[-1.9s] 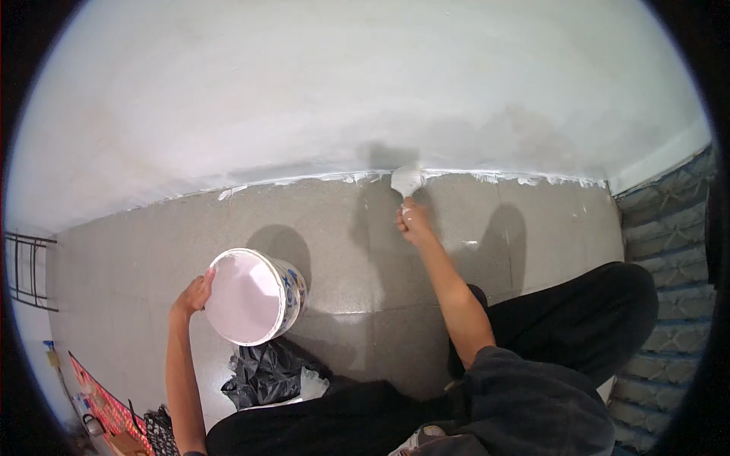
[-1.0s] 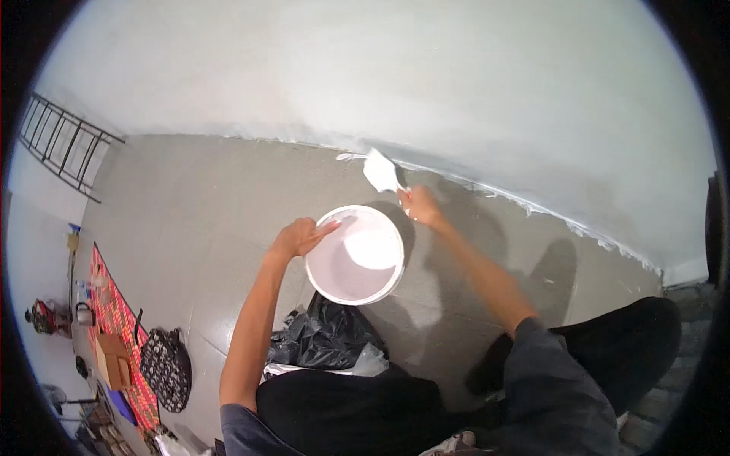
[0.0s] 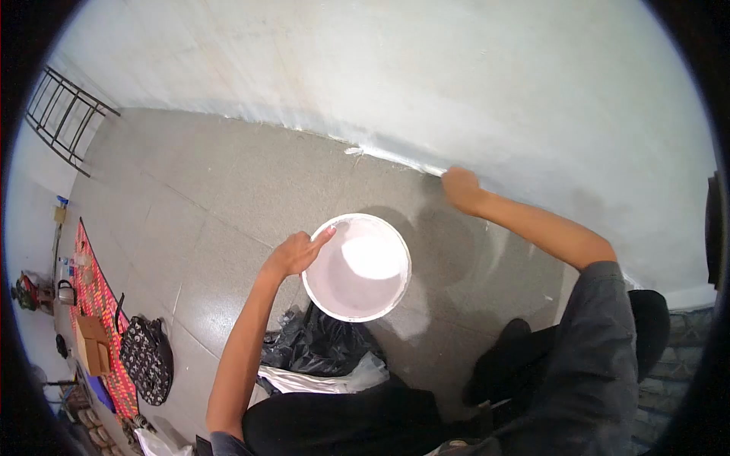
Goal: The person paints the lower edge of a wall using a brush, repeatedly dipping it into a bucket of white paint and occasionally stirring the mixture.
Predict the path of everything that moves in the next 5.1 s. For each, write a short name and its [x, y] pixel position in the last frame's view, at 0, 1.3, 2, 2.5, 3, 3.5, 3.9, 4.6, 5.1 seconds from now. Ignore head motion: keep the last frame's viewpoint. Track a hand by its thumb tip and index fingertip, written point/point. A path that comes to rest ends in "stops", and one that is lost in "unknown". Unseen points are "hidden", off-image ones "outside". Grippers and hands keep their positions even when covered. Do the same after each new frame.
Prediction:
white paint bucket: [356, 267] [414, 267] [391, 262] [382, 252] [374, 253] [380, 257] [376, 257] [369, 266] [370, 266]
paint-covered brush: [436, 172] [416, 271] [440, 257] [427, 249] [413, 261] [421, 267] [413, 262] [392, 164] [398, 133]
left hand: [332, 229]/[311, 263] [407, 219]/[388, 224] [359, 216]/[345, 221] [336, 224]/[329, 232] [328, 229]/[322, 232] [340, 229]/[327, 225] [330, 231]/[327, 237] [317, 253]/[316, 263] [320, 253]/[319, 265]
right hand: [455, 190]/[453, 188] [428, 274]/[431, 274] [488, 271]/[491, 292] [466, 277]/[470, 275] [457, 300]/[459, 287] [452, 303]/[457, 291] [449, 295]/[452, 295] [396, 176]/[401, 185] [404, 146]/[406, 154]

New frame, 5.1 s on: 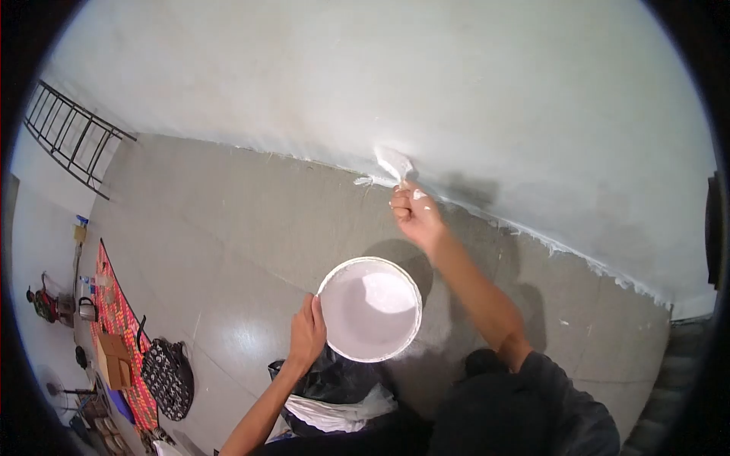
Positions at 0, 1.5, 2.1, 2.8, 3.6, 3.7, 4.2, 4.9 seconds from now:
white paint bucket: [368, 309] [370, 308] [371, 308] [369, 308] [408, 318] [411, 320] [416, 326] [371, 300]
paint-covered brush: [396, 166] [392, 182] [401, 192] [424, 277] [413, 313] [410, 317] [433, 328] [428, 306]
left hand: [317, 298]/[317, 308] [317, 297]/[319, 303] [317, 298]/[318, 305] [318, 294]/[316, 304] [377, 288]/[364, 291] [381, 290]/[368, 292] [393, 300]/[379, 299] [323, 276]/[318, 284]
right hand: [404, 179]/[405, 189] [395, 186]/[397, 192] [400, 204]/[405, 208] [482, 297]/[491, 298] [431, 318]/[435, 317] [429, 322]/[434, 321] [473, 328]/[480, 321] [466, 337]/[461, 343]

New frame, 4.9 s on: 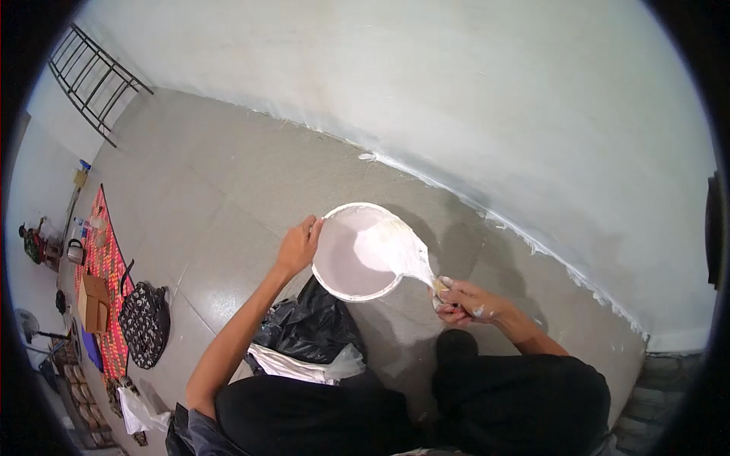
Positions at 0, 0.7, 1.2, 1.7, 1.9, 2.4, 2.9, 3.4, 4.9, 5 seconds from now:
paint-covered brush: [411, 256] [413, 185] [408, 152] [409, 176] [408, 170] [404, 173] [416, 153] [420, 169] [445, 180] [457, 187]
right hand: [442, 291]/[437, 298] [410, 199]/[410, 206] [405, 162]/[406, 171] [406, 186]/[402, 193] [404, 179]/[402, 184] [404, 185]/[402, 192] [418, 174]/[414, 185] [433, 188]/[437, 188] [456, 204]/[461, 204] [468, 211]/[475, 213]

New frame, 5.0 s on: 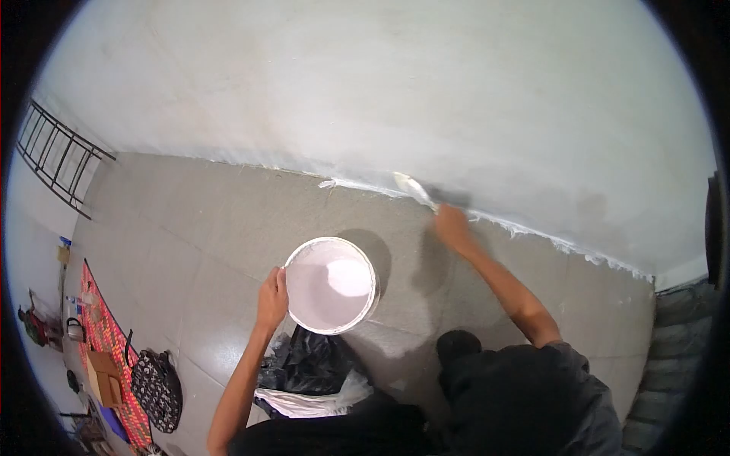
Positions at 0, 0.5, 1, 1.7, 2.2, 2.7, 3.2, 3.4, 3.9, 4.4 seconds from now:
white paint bucket: [331, 285] [332, 285] [382, 290] [382, 294] [393, 295] [376, 295] [376, 295] [376, 295] [367, 292] [371, 297]
paint-covered brush: [419, 194] [438, 223] [411, 283] [387, 287] [397, 298] [388, 308] [385, 306] [381, 302] [368, 286] [371, 299]
left hand: [281, 270]/[283, 279] [282, 269]/[283, 279] [352, 270]/[339, 276] [358, 277]/[346, 280] [380, 294]/[368, 294] [363, 287]/[350, 284] [371, 289]/[356, 285] [370, 287]/[354, 284] [340, 264]/[327, 266] [356, 276]/[342, 274]
right hand: [436, 215]/[443, 214] [460, 246]/[466, 247] [452, 302]/[458, 297] [402, 302]/[402, 299] [407, 314]/[410, 313] [409, 317]/[410, 315] [405, 313]/[406, 312] [396, 307]/[397, 307] [393, 300]/[394, 298] [395, 307]/[396, 306]

